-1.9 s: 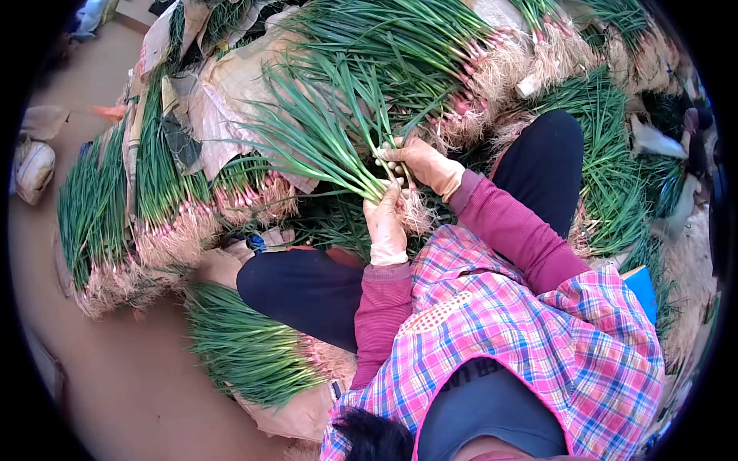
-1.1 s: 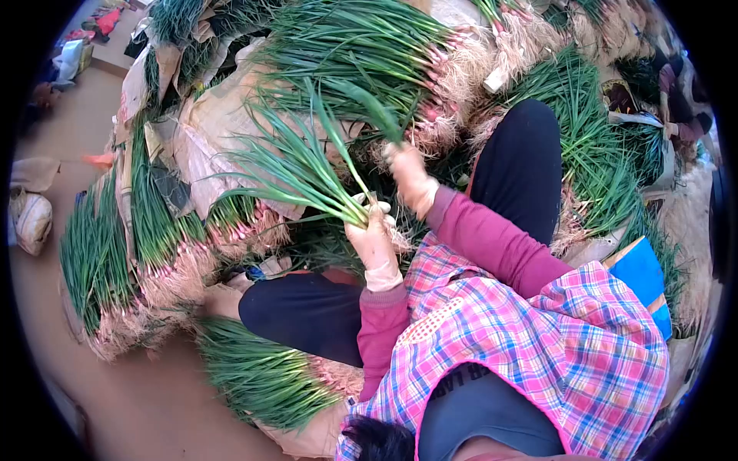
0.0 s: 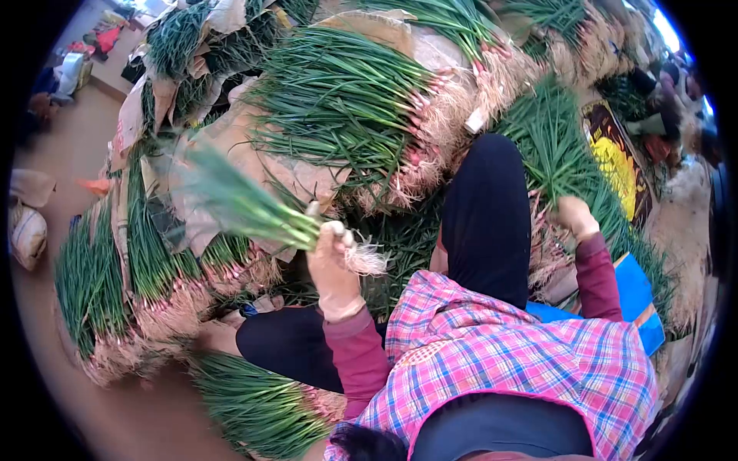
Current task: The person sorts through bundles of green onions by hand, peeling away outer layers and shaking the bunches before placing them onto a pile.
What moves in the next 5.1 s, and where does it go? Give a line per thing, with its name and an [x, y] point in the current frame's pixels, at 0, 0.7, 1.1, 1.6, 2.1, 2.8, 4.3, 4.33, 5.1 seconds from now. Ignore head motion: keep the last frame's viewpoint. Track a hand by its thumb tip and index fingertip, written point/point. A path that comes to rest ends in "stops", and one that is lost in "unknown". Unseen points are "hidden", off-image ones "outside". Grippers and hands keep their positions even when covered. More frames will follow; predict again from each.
bunch of green onions: [271, 219] [313, 191] [318, 179] [317, 169] [311, 190] [313, 198] [301, 215] [300, 214] [313, 212]
single green onion: hidden hidden hidden hidden hidden hidden [358, 141] [355, 140] [330, 172]
left hand: [327, 222]/[316, 203] [365, 214]/[359, 208] [368, 215]/[363, 212] [375, 215]/[366, 209] [356, 219]/[357, 213] [373, 214]/[370, 211] [358, 225]/[349, 214] [359, 224]/[351, 215] [370, 230]/[364, 223]
right hand: [550, 211]/[559, 203] [426, 85]/[426, 80] [474, 81]/[473, 73] [362, 201]/[358, 196] [380, 188]/[380, 190] [370, 183]/[370, 185] [371, 167]/[376, 168] [367, 172]/[370, 173] [364, 199]/[361, 205]

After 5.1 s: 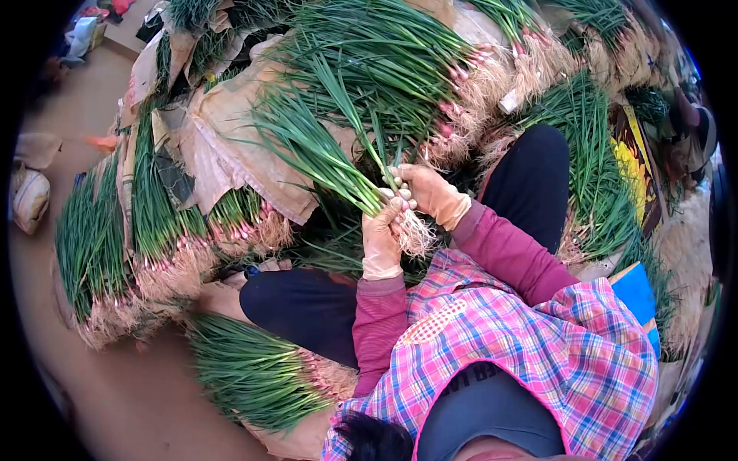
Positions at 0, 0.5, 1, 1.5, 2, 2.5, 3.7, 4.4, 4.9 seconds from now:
bunch of green onions: [338, 173] [337, 179] [287, 188] [336, 184] [330, 185] [326, 187] [329, 186] [291, 186] [326, 181]
single green onion: [360, 133] [356, 140] [302, 150] hidden hidden hidden hidden hidden hidden
single green onion: hidden hidden hidden [383, 135] [376, 144] [352, 145] hidden hidden hidden
left hand: [398, 197]/[391, 190] [384, 207]/[381, 195] [351, 209]/[347, 178] [401, 197]/[399, 192] [393, 204]/[392, 193] [383, 211]/[384, 186] [393, 207]/[391, 197] [349, 202]/[342, 179] [394, 196]/[390, 186]
right hand: [393, 164]/[389, 171] [411, 127]/[407, 123] [435, 105]/[443, 98] [394, 169]/[392, 170] [392, 154]/[386, 157] [367, 166]/[360, 158] [280, 130]/[286, 128] [413, 166]/[416, 166] [414, 201]/[412, 193]

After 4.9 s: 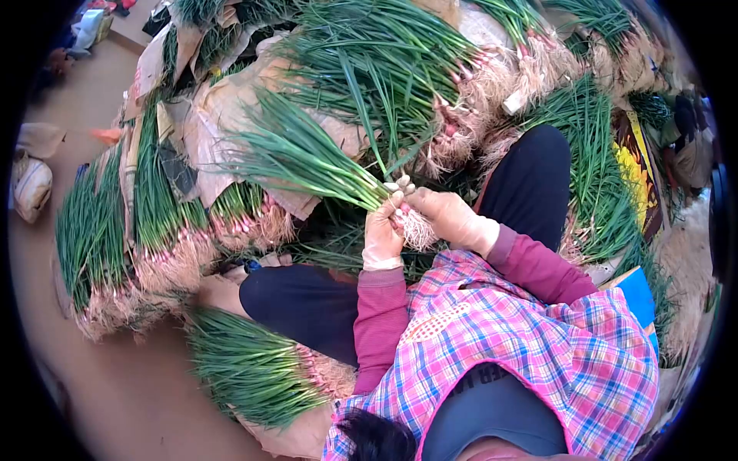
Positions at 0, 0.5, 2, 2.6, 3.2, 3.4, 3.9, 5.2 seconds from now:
single green onion: hidden hidden hidden hidden hidden hidden [377, 135] [358, 152]
left hand: [396, 192]/[392, 182] [386, 206]/[384, 199] [382, 193]/[378, 179] [401, 196]/[400, 190] [388, 205]/[383, 190] [392, 201]/[385, 183] [413, 202]/[412, 194] [389, 209]/[384, 190]
right hand: [416, 197]/[414, 190] [388, 163]/[386, 172] [526, 107]/[527, 102] [404, 160]/[398, 160] [402, 155]/[406, 160] [441, 89]/[446, 94] [390, 169]/[393, 164] [398, 164]/[390, 177]

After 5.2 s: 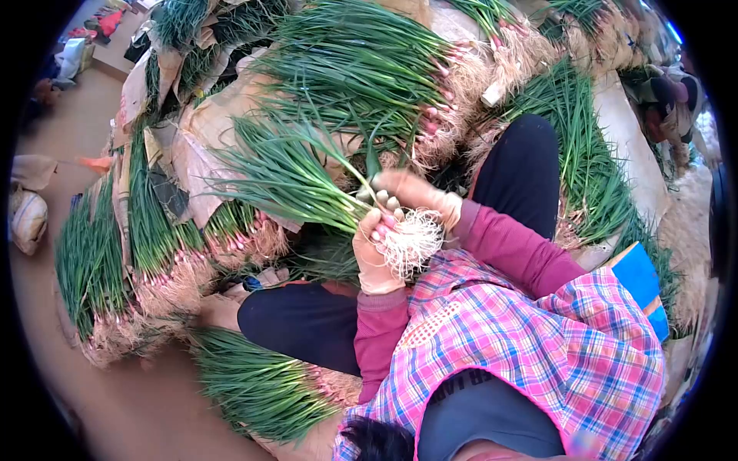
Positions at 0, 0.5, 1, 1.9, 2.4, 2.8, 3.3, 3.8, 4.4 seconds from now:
bunch of green onions: [314, 194] [312, 198] [317, 196] [314, 195] [316, 197] [308, 200] [307, 198] [288, 201] [267, 219]
single green onion: hidden [382, 101] [345, 153] hidden hidden hidden hidden hidden hidden
single green onion: hidden hidden hidden [359, 133] [345, 150] [330, 150] [326, 147] [296, 157] hidden
left hand: [376, 212]/[369, 194] [374, 209]/[370, 192] [387, 209]/[386, 198] [380, 211]/[376, 198] [381, 219]/[376, 202] [371, 226]/[372, 206] [353, 232]/[356, 207] [313, 260]/[313, 226] [302, 281]/[293, 239]
right hand: [381, 167]/[374, 181] [414, 117]/[418, 113] [376, 173]/[373, 184] [382, 157]/[378, 160] [372, 155]/[367, 162] [355, 181]/[349, 185] [346, 167]/[333, 167] [358, 217]/[356, 215] [390, 227]/[393, 224]

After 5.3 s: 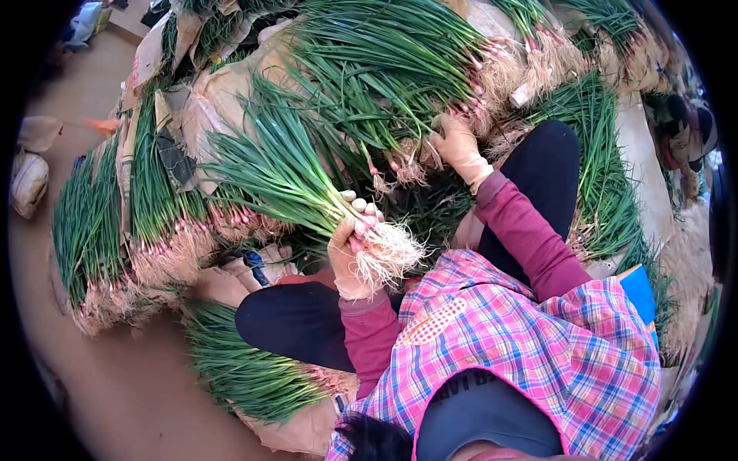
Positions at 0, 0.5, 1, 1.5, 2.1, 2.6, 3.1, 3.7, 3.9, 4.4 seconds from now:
bunch of green onions: [306, 190] [297, 193] [313, 195] [315, 199] [317, 198] [286, 209] [318, 193] [317, 187] [315, 184] [316, 191]
single green onion: [357, 136] [357, 136] [376, 148] [374, 151] [361, 149] hidden hidden hidden hidden hidden
small clump of green onions: hidden hidden hidden hidden hidden [373, 124] [364, 135] [359, 138] [373, 111] [376, 97]
left hand: [351, 218]/[350, 193] [333, 230]/[333, 198] [375, 217]/[373, 196] [379, 224]/[378, 206] [375, 224]/[378, 214] [351, 233]/[339, 202] [388, 215]/[386, 204] [384, 209]/[388, 191] [384, 207]/[388, 190] [382, 219]/[383, 200]
right hand: [428, 128]/[433, 121] [417, 140]/[417, 129] [404, 203]/[406, 195] [396, 171]/[386, 181] [366, 190]/[375, 192] [388, 160]/[401, 156] [372, 174]/[380, 174] [370, 157]/[360, 165] [380, 125]/[378, 131] [387, 130]/[385, 130]

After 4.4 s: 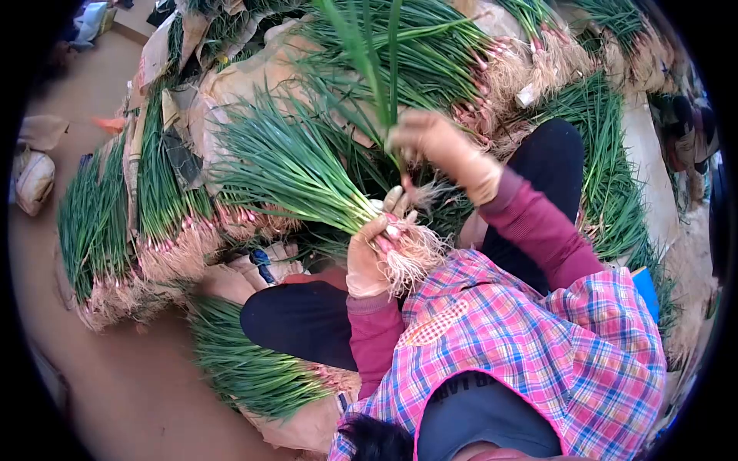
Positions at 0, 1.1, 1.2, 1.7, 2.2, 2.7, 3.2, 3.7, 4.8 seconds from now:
bunch of green onions: [321, 190] [322, 198] [322, 196] [314, 203] [300, 205] [320, 204] stops
small clump of green onions: [381, 98] [353, 151] [357, 152] [346, 151] hidden hidden hidden hidden hidden
single green onion: hidden hidden hidden hidden [369, 136] [344, 156] [339, 160] hidden hidden
left hand: [386, 218]/[387, 199] [391, 227]/[391, 215] [392, 225]/[393, 216] [376, 236]/[376, 223] [358, 237]/[359, 211] [384, 230]/[384, 214] [382, 229]/[380, 211] [390, 225]/[390, 216] [397, 220]/[400, 214]
right hand: [391, 131]/[389, 131] [369, 171]/[372, 167] [375, 171]/[378, 170] [378, 153]/[371, 152] [410, 182]/[415, 177] [373, 191]/[372, 196] [376, 176]/[378, 179] [362, 177]/[363, 166] [303, 166]/[307, 160]

